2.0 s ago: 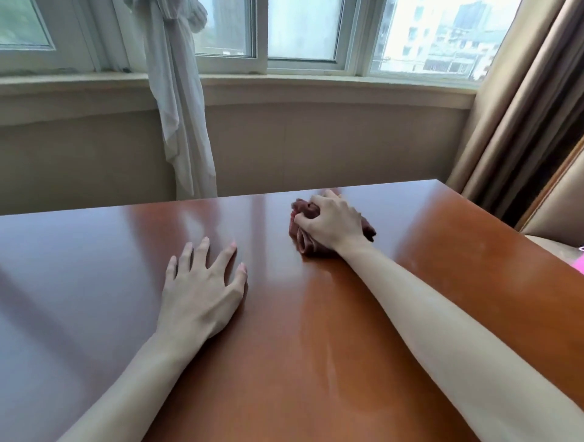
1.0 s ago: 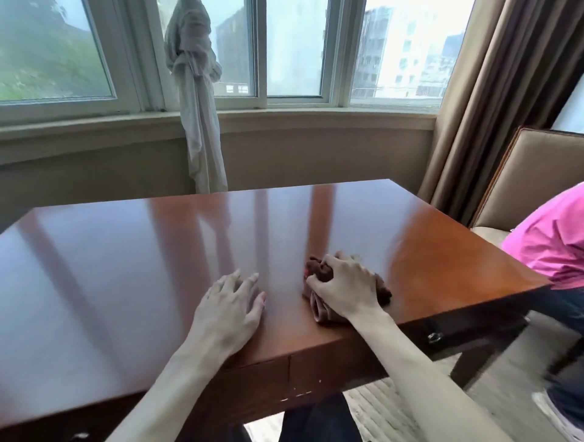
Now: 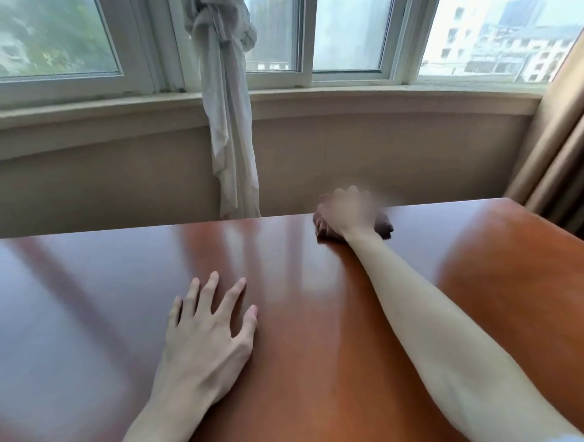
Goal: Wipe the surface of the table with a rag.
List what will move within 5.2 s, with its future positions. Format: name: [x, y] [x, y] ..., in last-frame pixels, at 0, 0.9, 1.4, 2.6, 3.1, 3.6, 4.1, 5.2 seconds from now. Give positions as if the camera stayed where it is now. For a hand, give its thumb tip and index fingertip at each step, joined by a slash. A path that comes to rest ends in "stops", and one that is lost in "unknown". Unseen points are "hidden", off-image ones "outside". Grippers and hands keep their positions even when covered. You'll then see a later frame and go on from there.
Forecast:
brown rag: [351, 223] [275, 243] [282, 305] outside outside [299, 391] outside [205, 367]
left hand: [249, 305]/[237, 272] [248, 306]/[238, 272] [221, 331]/[219, 296] outside outside outside outside [186, 404]/[202, 311]
right hand: [322, 205]/[334, 208] [248, 235]/[258, 233] [245, 297]/[259, 288] outside outside [247, 374]/[269, 356] outside [199, 384]/[222, 308]

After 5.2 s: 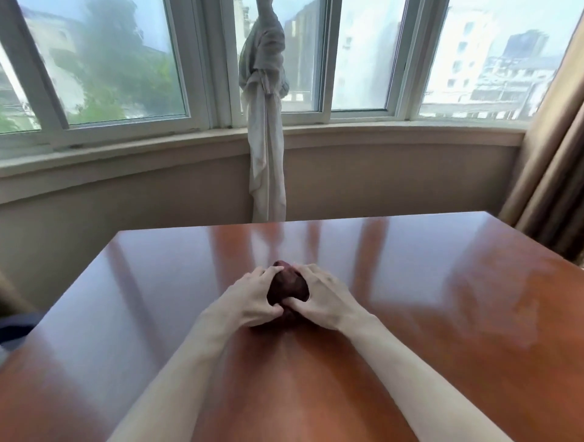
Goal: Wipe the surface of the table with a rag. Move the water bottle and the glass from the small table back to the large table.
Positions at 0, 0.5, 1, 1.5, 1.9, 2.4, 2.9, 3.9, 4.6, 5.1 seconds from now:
brown rag: [287, 292] [263, 356] outside outside outside outside stops
green-capped water bottle: hidden hidden outside outside outside outside outside [72, 282] [111, 257] [140, 207]
green-capped water bottle: hidden hidden outside outside outside outside outside [123, 263] [153, 249] [173, 202]
left hand: [280, 307]/[280, 267] [262, 393]/[264, 333] outside outside outside outside outside [88, 318]/[70, 290] [128, 299]/[98, 284] [155, 239]/[134, 228]
right hand: [285, 300]/[292, 265] [262, 374]/[272, 335] outside outside outside outside outside [99, 295]/[127, 269] [134, 294]/[165, 278] [166, 233]/[183, 227]

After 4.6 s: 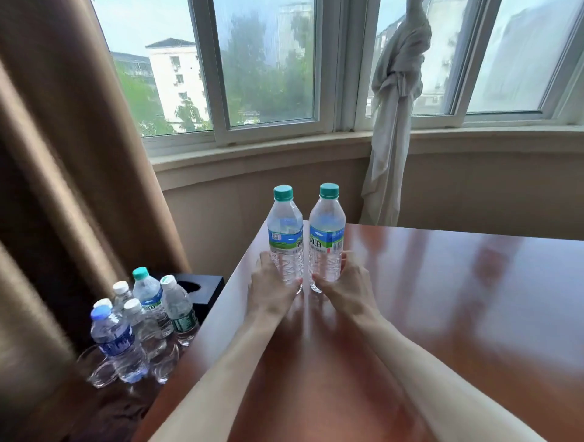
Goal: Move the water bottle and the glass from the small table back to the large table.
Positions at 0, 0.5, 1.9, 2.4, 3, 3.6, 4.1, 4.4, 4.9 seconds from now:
green-capped water bottle: [286, 239] [294, 198] [295, 203] stops
green-capped water bottle: [327, 237] [323, 197] hidden hidden [321, 190] stops
clear drinking glass: [97, 366] [97, 366] [97, 366] [79, 367] [121, 260] [296, 274] [295, 269] [294, 248] [293, 239]
blue-capped water bottle: [118, 344] hidden [111, 339] [118, 342] [178, 230] [337, 249] [331, 241] [323, 221] [321, 214]
left hand: [301, 278]/[277, 260] [305, 229]/[288, 216] [95, 376]/[59, 364] [99, 368]/[69, 355] [140, 276]/[111, 230] [308, 285]/[290, 252] [309, 282]/[285, 249] [303, 255]/[284, 230] [303, 248]/[276, 221]
right hand: [311, 275]/[330, 265] [314, 224]/[327, 221] [94, 370]/[138, 347] [105, 355]/[138, 349] [164, 257]/[184, 243] [322, 271]/[334, 262] [315, 277]/[330, 268] [310, 251]/[318, 243] [307, 243]/[319, 232]

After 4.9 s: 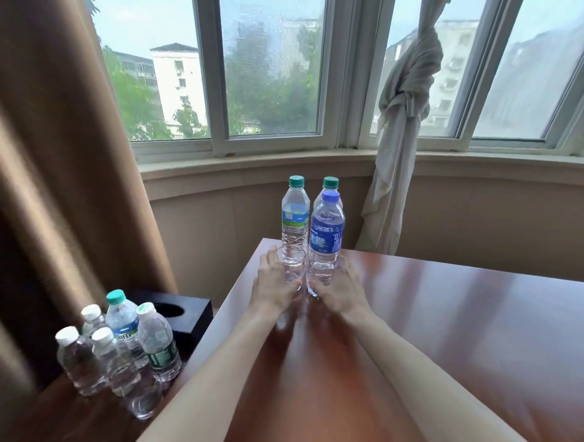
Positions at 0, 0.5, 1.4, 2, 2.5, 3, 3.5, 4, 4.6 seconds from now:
clear white-capped bottle: [80, 361] [80, 361] [78, 358] [15, 309] [262, 299] [288, 296] [281, 274] stops
white-capped bottle with faint label: [115, 361] [115, 361] [110, 361] [85, 293] [318, 300] [329, 301] [318, 278] stops
left hand: [302, 280]/[274, 246] [171, 397]/[178, 360] [100, 369]/[62, 358] [53, 333]/[13, 319] [282, 322]/[253, 302] [305, 332]/[280, 306] [291, 309]/[273, 284] [249, 363]/[249, 330] [58, 390]/[52, 372]
right hand: [308, 276]/[321, 262] [202, 393]/[205, 359] [92, 363]/[125, 349] [76, 294]/[99, 295] [302, 299]/[322, 287] [314, 334]/[331, 316] [302, 306]/[321, 292] [258, 380]/[272, 344] [123, 368]/[157, 347]

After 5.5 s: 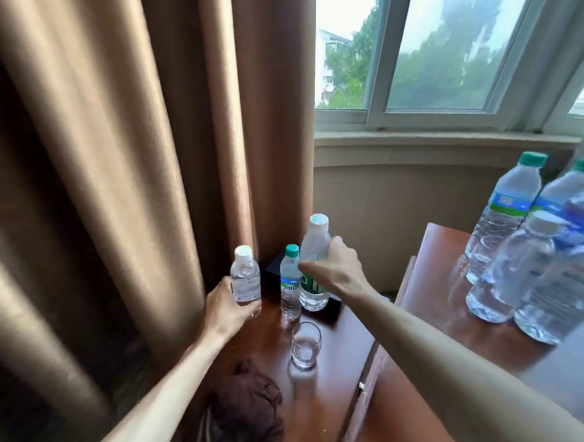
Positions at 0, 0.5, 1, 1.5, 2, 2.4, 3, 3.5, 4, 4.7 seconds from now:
small white-labelled bottle: [245, 281] [436, 286] outside outside outside outside stops
white-capped bottle with green label: [315, 262] [567, 307] outside outside outside outside stops
green-capped water bottle: [291, 282] [291, 282] [291, 282] [291, 282] [291, 282] [291, 282] [291, 282] [291, 282] [292, 280] [332, 247]
clear drinking glass: [306, 345] [306, 345] [306, 345] [306, 345] [306, 345] [306, 345] [306, 345] [306, 345] [303, 352] [387, 280]
left hand: [262, 305]/[244, 290] [458, 334]/[412, 290] outside/[566, 353] outside outside outside outside [328, 331]/[327, 311] [303, 293]/[280, 269] [360, 263]/[331, 237]
right hand: [300, 264]/[323, 253] [529, 300]/[528, 277] outside outside outside outside outside [378, 346]/[377, 319] [286, 329]/[306, 319] [357, 286]/[384, 266]

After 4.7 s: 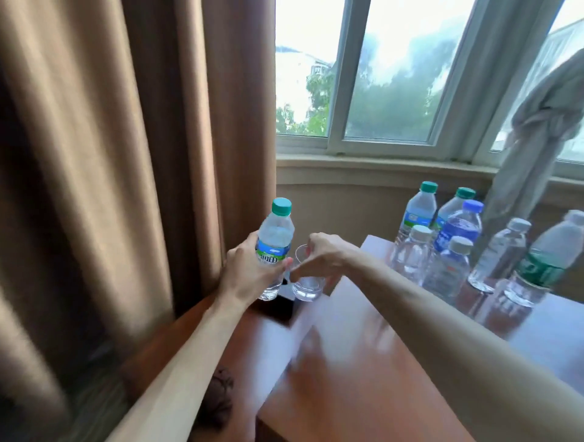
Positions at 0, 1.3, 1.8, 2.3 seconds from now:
green-capped water bottle: [273, 249] [545, 323] [514, 264] [514, 262]
clear drinking glass: [308, 273] outside [547, 311] [546, 310]
left hand: [292, 261]/[273, 241] [562, 380]/[527, 332] [521, 304]/[499, 279] [526, 322]/[493, 299]
right hand: [287, 278]/[310, 264] [576, 397]/outside [526, 310]/[558, 300] [551, 330]/[563, 321]

